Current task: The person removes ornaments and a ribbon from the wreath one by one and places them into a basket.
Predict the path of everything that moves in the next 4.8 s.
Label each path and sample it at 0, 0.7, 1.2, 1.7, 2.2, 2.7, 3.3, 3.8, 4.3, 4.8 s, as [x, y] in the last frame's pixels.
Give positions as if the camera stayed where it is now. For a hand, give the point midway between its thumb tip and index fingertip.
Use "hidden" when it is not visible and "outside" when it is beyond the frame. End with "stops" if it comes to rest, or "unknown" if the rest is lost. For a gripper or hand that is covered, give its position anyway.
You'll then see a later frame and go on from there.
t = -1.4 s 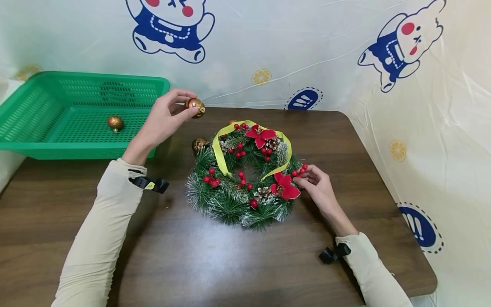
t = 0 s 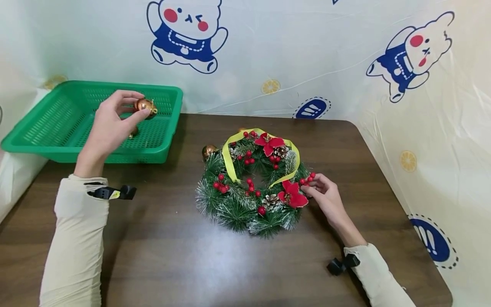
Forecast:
shiny bronze ball ornament: [145, 107] [140, 121] [143, 127] [158, 134] stops
left hand: [138, 104] [136, 118] [140, 124] [140, 122] [155, 121] [186, 128] [220, 144] [215, 148] [215, 146] [220, 140]

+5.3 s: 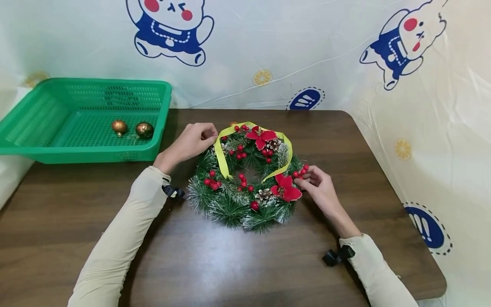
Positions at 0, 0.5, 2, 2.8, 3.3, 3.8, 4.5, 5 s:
shiny bronze ball ornament: hidden hidden hidden [198, 150] [196, 152] [199, 137] [202, 124] [204, 118]
left hand: [210, 137] [212, 134] [210, 132] [203, 143] [199, 142] [196, 130] [200, 127] [204, 120]

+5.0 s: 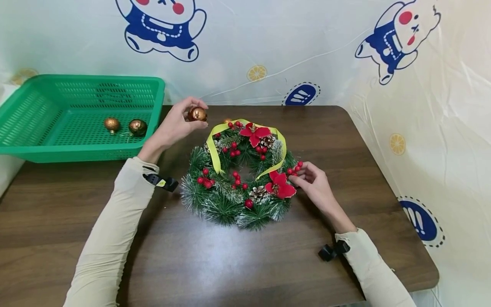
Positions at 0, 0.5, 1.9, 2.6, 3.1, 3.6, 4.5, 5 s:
shiny bronze ball ornament: [198, 114] hidden hidden [185, 159] [194, 158] [197, 148] stops
green Christmas wreath: [239, 174] [239, 174] [242, 176] [244, 177] [251, 173] stops
left hand: [199, 116] [201, 134] [205, 133] [196, 147] [200, 148] [208, 138] [201, 139] [187, 126]
right hand: [286, 175] [285, 175] [287, 173] [288, 168] [293, 154] stops

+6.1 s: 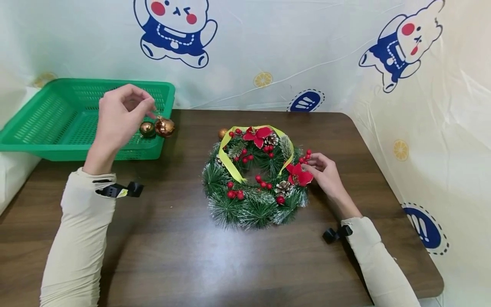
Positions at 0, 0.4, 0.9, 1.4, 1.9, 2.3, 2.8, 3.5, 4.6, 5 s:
shiny bronze ball ornament: [164, 127] [150, 127] [123, 123] [114, 130] stops
left hand: [145, 100] [127, 99] [102, 97] [94, 104] [96, 109] [100, 104] [118, 101] [139, 104] [202, 115] [211, 116]

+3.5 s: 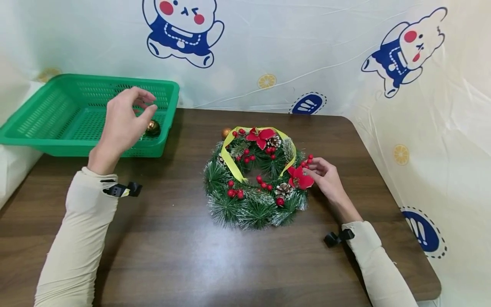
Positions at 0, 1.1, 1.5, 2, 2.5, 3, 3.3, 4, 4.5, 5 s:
small matte gold ball ornament: [227, 134] [227, 134] [227, 134] [227, 134] [227, 134] [227, 134] [227, 132] [224, 130] [221, 124] [220, 122]
left hand: [146, 102] [208, 115] [216, 116] [215, 122] [215, 124] [219, 129] [220, 131] [218, 128] [214, 122] [215, 118]

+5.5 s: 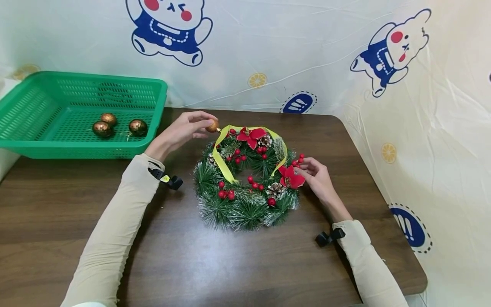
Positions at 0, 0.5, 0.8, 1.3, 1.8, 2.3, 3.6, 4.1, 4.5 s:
small matte gold ball ornament: [212, 126] [217, 130] [215, 128] hidden hidden hidden [203, 142] [201, 133] [178, 129]
left hand: [208, 121] [211, 124] [209, 122] [211, 131] [215, 137] [215, 134] [196, 120] [191, 109] [159, 105]

